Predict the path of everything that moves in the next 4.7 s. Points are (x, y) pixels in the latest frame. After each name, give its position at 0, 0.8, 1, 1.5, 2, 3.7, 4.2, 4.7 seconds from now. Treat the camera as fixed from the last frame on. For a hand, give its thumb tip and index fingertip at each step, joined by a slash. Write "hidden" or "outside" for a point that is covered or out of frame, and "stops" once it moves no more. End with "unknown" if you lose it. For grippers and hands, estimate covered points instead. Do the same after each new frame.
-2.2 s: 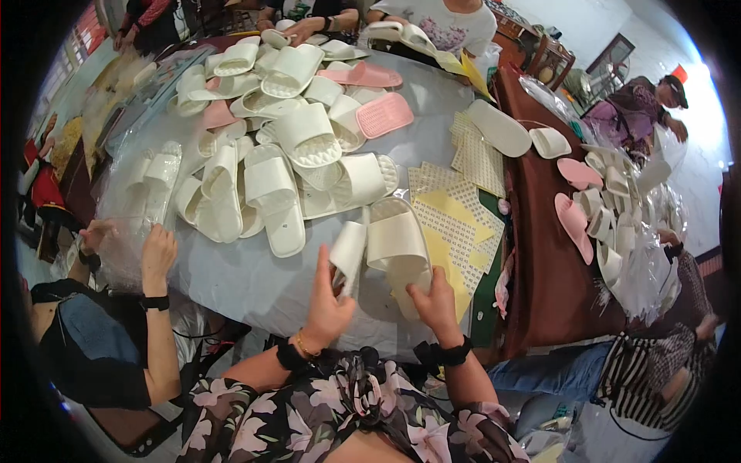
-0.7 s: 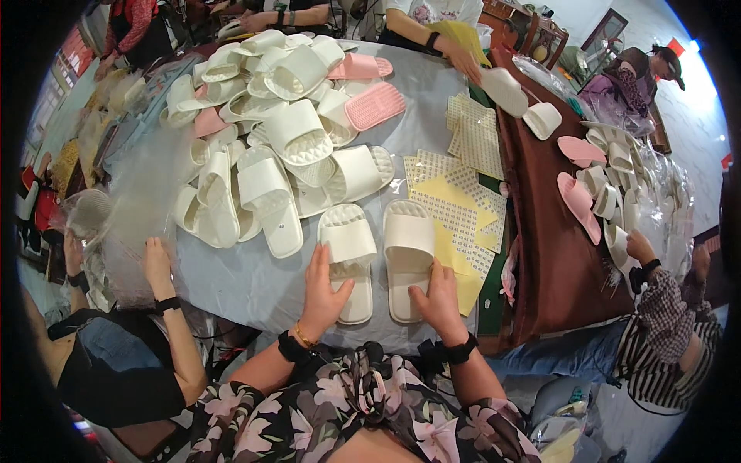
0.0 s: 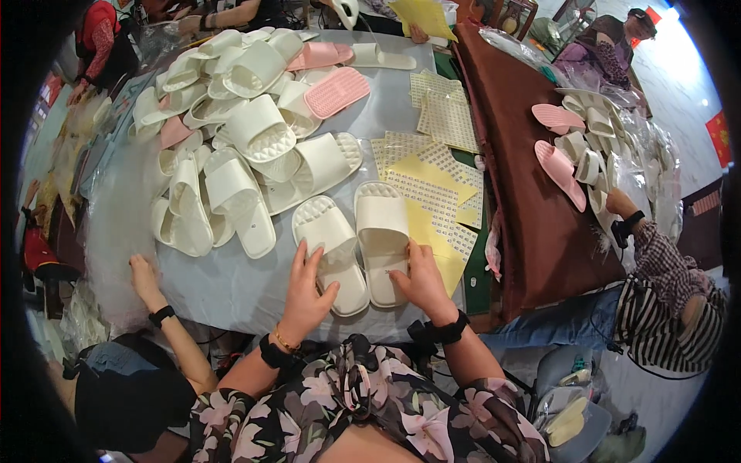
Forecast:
left hand: (334, 286)/(319, 250) (380, 296)/(389, 269) stops
right hand: (393, 275)/(410, 241) (404, 275)/(406, 256) (420, 267)/(422, 254) (467, 261)/(471, 257) (463, 263)/(468, 260) (472, 260)/(475, 257) (475, 259)/(478, 256) (486, 263)/(488, 263)

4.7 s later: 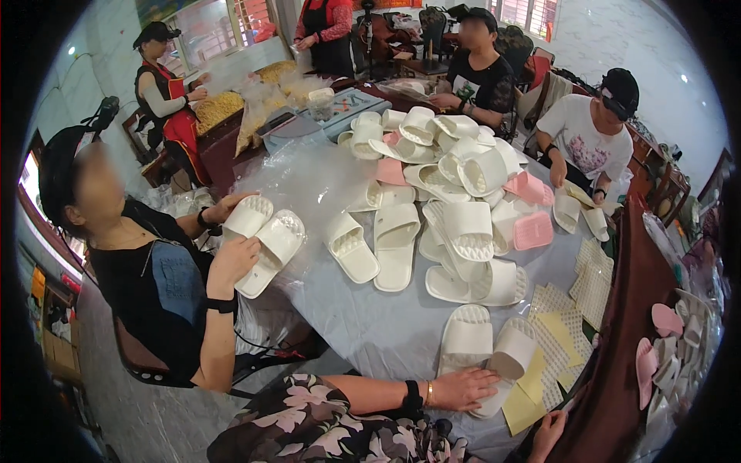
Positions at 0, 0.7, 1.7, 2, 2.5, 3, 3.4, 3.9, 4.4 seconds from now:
white slipper: (465, 348) (465, 348) (465, 348) (465, 348) (465, 348) (465, 348) (465, 348) (465, 345) (455, 338)
white slipper: (507, 363) (503, 361) (503, 360) (503, 360) (503, 360) (503, 359) (504, 360) (503, 362) (486, 368)
left hand: (478, 405)/(495, 389) (473, 401)/(484, 384) (473, 400)/(484, 384) (473, 401)/(484, 384) (471, 400)/(485, 383) (472, 400)/(489, 386) (477, 394)/(492, 376) (484, 389)/(493, 357) (480, 392)/(483, 358)
right hand: (549, 418)/(551, 419) (492, 394)/(493, 395) (492, 388)/(493, 389) (492, 390)/(493, 391) (491, 387)/(492, 387) (496, 384)/(503, 382) (511, 389)/(513, 390) stops

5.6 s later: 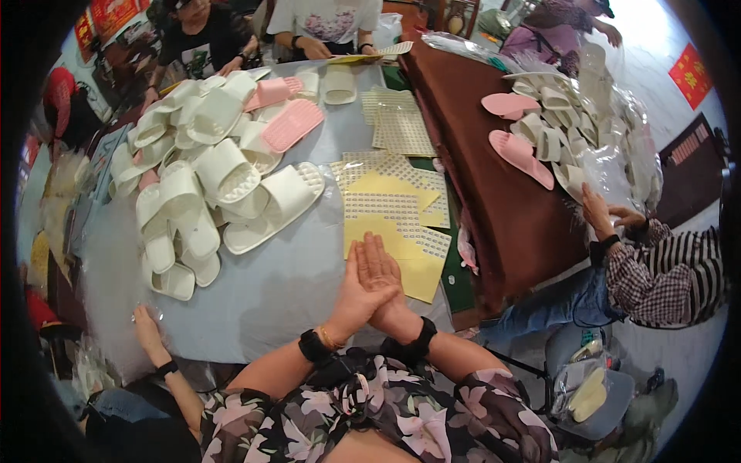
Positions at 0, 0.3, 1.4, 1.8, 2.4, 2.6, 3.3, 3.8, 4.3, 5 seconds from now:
pink slipper: (511, 105) (511, 105) (482, 124) (344, 257) (316, 293) (317, 290) (311, 289) (319, 281) (328, 280) (322, 269)
pink slipper: (521, 157) (521, 157) (519, 124) (412, 214) (370, 270) (364, 267) (361, 280) (367, 267) stops
left hand: (397, 286)/(363, 241) (370, 262)/(370, 258) (361, 305)/(351, 273) (334, 278)/(318, 247) (293, 276)/(302, 277) (294, 277)/(301, 274) (309, 294)/(283, 268) (302, 279)/(298, 257) (323, 289)/(314, 262) (372, 314)/(381, 292)
right hand: (358, 283)/(361, 244) (355, 287)/(357, 250) (536, 133)/(532, 122) (489, 244)/(470, 171) (394, 250)/(394, 237) (361, 286)/(376, 241) (375, 274)/(383, 247) (387, 260)/(382, 234) (393, 257)/(386, 233) (430, 261)/(430, 251)

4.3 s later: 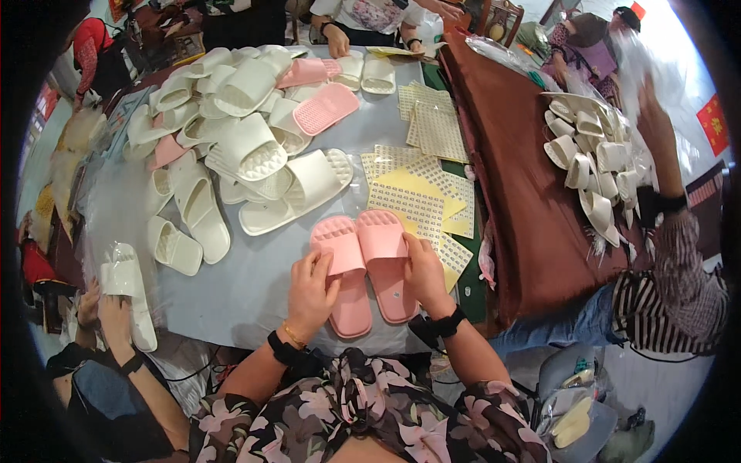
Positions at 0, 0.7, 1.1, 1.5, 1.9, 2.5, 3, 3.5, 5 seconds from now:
pink slipper: (342, 274) (339, 262) stops
left hand: (335, 282)/(330, 254) (382, 315)/(395, 294) (385, 317)/(392, 289) (386, 316)/(391, 288) (388, 316)/(391, 288) (387, 316)/(392, 288) (387, 317)/(390, 289) (389, 317)/(391, 288) (384, 309)/(383, 296)
right hand: (411, 259)/(407, 233) (447, 268)/(449, 258) (447, 269)/(450, 263) (444, 267)/(447, 260) (445, 269)/(449, 260) (445, 268)/(448, 259) (450, 270)/(453, 263) (449, 271)/(452, 265) (403, 285)/(409, 271)

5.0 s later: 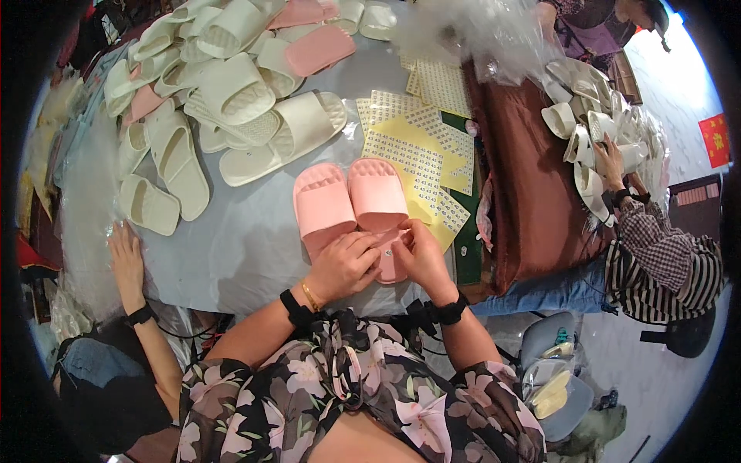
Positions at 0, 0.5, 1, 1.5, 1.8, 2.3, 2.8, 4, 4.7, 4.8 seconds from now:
pink slipper: (324, 212) (320, 220) (231, 227) (143, 153) (140, 148) stops
pink slipper: (380, 216) (379, 217) (332, 228) (186, 129) (104, 173) stops
white slipper: hidden hidden hidden hidden hidden (593, 125) (579, 118) (328, 205) (313, 221) (315, 226)
white slipper: hidden hidden hidden hidden hidden hidden hidden (383, 255) (379, 229) (374, 222)
left hand: (376, 268)/(376, 253) (371, 267)/(363, 233) (363, 233)/(328, 207) (209, 160)/(196, 144) (292, 213)/(282, 181) (365, 265)/(365, 229) (366, 266)/(363, 228) (247, 205)/(276, 196) (284, 245)/(286, 231) (292, 253)/(291, 236)
right hand: (396, 242)/(403, 227) (417, 229)/(419, 226) (424, 229)/(423, 227) (420, 228)/(420, 227) (420, 227)/(418, 223) (531, 170)/(533, 166) (571, 139)/(570, 146) (396, 182)/(389, 182) (395, 234)/(389, 190) (390, 222)/(380, 181)

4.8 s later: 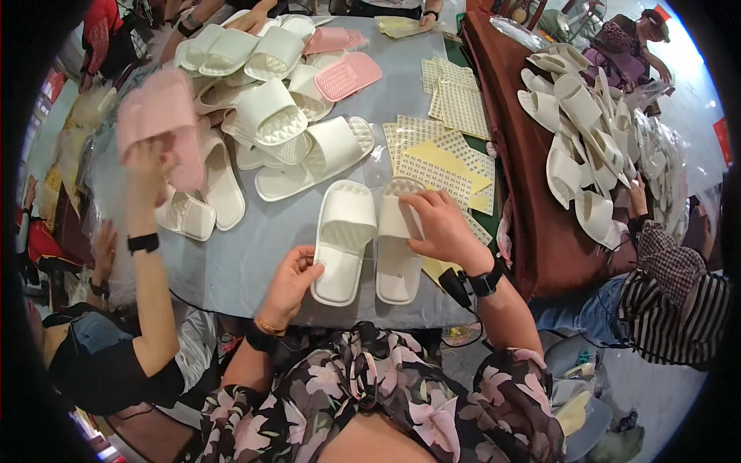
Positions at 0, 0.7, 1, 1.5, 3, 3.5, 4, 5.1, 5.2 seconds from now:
left hand: (321, 266)/(320, 250) (362, 274)/(356, 265) (398, 282)/(404, 265) (397, 283)/(401, 273) (396, 301)/(406, 273) stops
right hand: (415, 240)/(406, 201) (442, 224)/(444, 202) (469, 239)/(469, 229) (470, 250)/(471, 244) (467, 253)/(472, 246) (466, 255)/(471, 252) (414, 269)/(415, 258) stops

